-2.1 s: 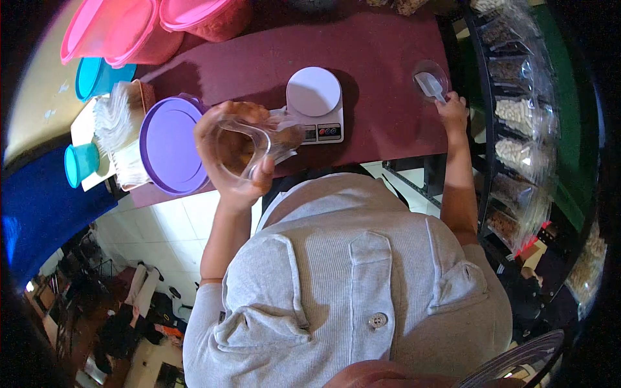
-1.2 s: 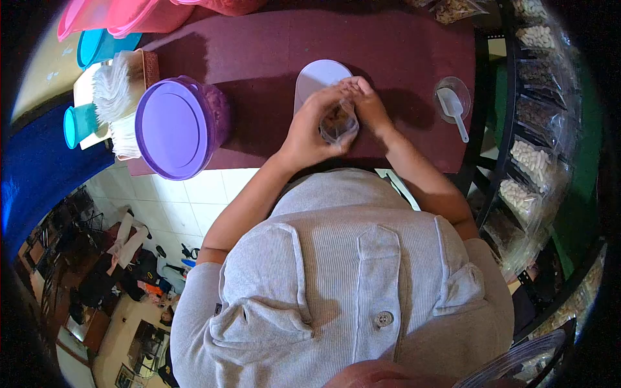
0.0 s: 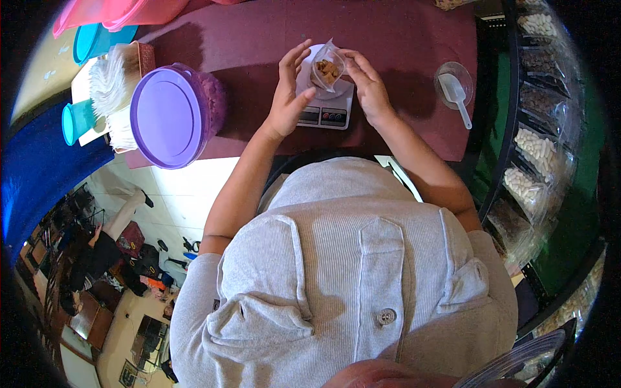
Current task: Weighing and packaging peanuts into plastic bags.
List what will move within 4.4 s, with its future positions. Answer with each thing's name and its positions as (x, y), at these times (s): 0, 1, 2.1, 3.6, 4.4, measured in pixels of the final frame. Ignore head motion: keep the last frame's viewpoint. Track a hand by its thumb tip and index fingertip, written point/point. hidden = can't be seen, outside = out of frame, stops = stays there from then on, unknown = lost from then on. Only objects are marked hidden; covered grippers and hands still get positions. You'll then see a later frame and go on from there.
clear zip bag of brown snacks: (328, 69) (360, 131) (379, 183) (314, 138) outside
left hand: (324, 96)/(303, 45) (346, 114)/(344, 98) (362, 157)/(352, 143) (302, 162)/(303, 138) (312, 104)/(286, 73)
right hand: (349, 61)/(335, 55) (400, 118)/(387, 100) (403, 162)/(404, 157) (337, 126)/(341, 107) (396, 1)/outside

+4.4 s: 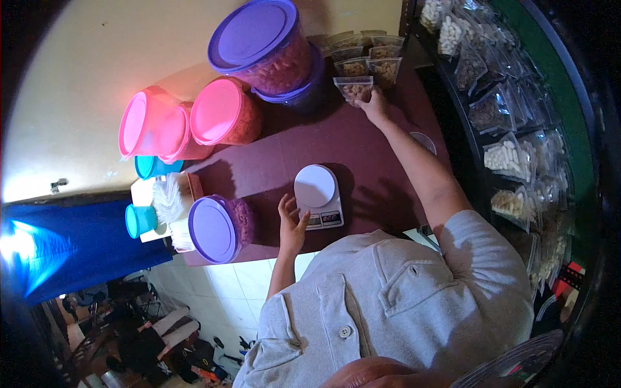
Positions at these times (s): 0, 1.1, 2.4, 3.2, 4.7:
clear zip bag of brown snacks: (354, 90) (347, 100) (368, 89) (363, 83) (357, 94)
left hand: (309, 212)/(287, 193) (316, 241)/(300, 226) (319, 253)/(301, 241) (314, 260)/(299, 251) (191, 208)/(188, 204)
right hand: (354, 104)/(366, 93) (353, 113)/(358, 92) (345, 103)/(374, 90) (346, 97)/(380, 84) (380, 192)/(388, 183)

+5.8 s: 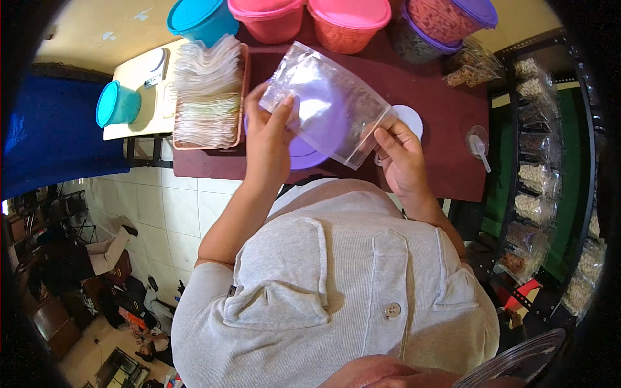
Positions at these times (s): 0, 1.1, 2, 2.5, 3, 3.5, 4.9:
clear plastic zip bag: (325, 105) (452, 175) (434, 162) (426, 155) (408, 156) (430, 150) (434, 163)
left hand: (284, 97)/(273, 82) (451, 191)/(464, 147) (460, 191)/(457, 146) (441, 169)/(436, 170) (435, 172)/(433, 163) (443, 183)/(456, 155) (435, 175)/(437, 145)
right hand: (380, 132)/(371, 124) (460, 162)/(457, 169) (447, 162)/(440, 165) (444, 173)/(446, 167) (437, 171)/(434, 162) (444, 162)/(447, 145) (440, 178)/(441, 173)

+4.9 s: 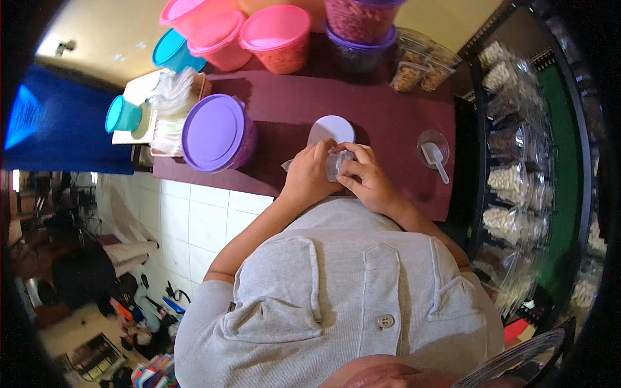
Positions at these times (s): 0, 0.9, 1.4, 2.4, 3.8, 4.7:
clear plastic zip bag: (332, 164) (203, 176) (148, 144) (146, 138) (345, 161) (304, 169)
round purple container lid: (213, 132) (213, 132) (211, 131) (269, 26) (275, 27) (275, 27)
left hand: (340, 179)/(334, 145) (215, 169)/(191, 158) (158, 138)/(142, 128) (156, 138)/(143, 125) (354, 218)/(356, 111) (312, 189)/(301, 146)
right hand: (339, 180)/(341, 175) (274, 130)/(281, 118) (252, 111)/(264, 104) (267, 57)/(265, 42) (324, 187)/(357, 150) (451, 165)/(467, 171)

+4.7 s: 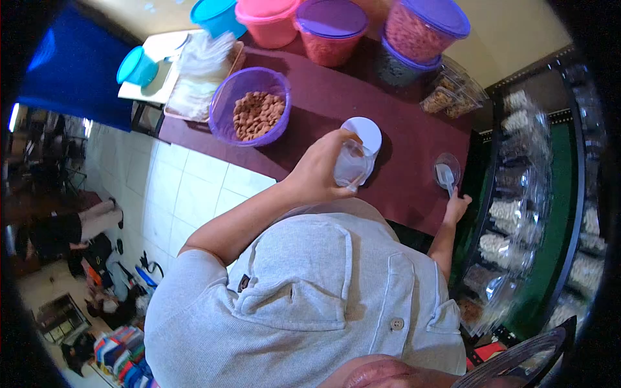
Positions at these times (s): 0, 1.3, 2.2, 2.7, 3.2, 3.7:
clear plastic zip bag: (351, 163) (181, 120) (202, 104) (202, 103) (203, 112) (203, 107)
small translucent plastic scoop: (445, 177) (275, 113) (274, 126) (279, 117) (255, 110) (267, 98)
left hand: (353, 184)/(356, 140) (185, 128)/(175, 106) (204, 117)/(203, 88) (213, 115)/(214, 85) (225, 119)/(224, 85) (230, 104)/(223, 77)
right hand: (455, 187)/(468, 196) (267, 114)/(273, 110) (266, 119)/(274, 121) (268, 104)/(275, 109) (234, 90)/(247, 91) (239, 81)/(248, 82)

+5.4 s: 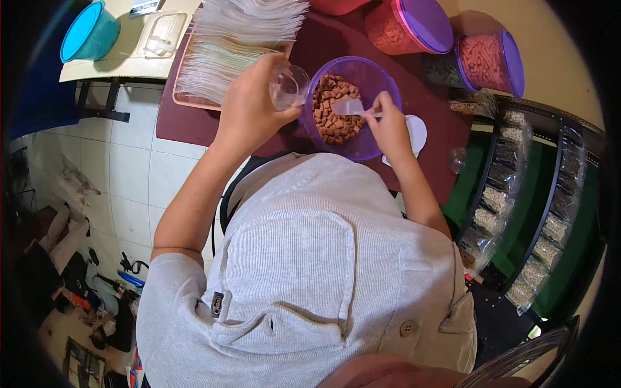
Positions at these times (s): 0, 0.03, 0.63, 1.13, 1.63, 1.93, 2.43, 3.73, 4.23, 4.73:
clear plastic zip bag: (285, 88) (286, 90) (292, 99) (294, 97) (296, 98) (299, 99) (304, 104) (275, 81) (280, 84) (297, 96)
small translucent plastic scoop: (347, 108) (348, 110) (340, 121) (326, 105) (340, 101) (357, 100) (361, 102) (329, 97) (324, 113) (343, 98)
left hand: (292, 103)/(285, 63) (293, 105)/(286, 65) (300, 114)/(293, 76) (301, 114)/(295, 75) (303, 115)/(304, 73) (307, 117)/(307, 75) (331, 123)/(337, 73) (285, 96)/(271, 47) (290, 100)/(277, 52) (301, 114)/(303, 65)
right hand: (369, 112)/(378, 109) (367, 114)/(375, 110) (355, 128)/(361, 131) (338, 108)/(339, 122) (357, 104)/(356, 112) (378, 103)/(379, 106) (388, 96)/(397, 100) (340, 102)/(346, 102) (330, 115)/(336, 117) (362, 101)/(355, 102)

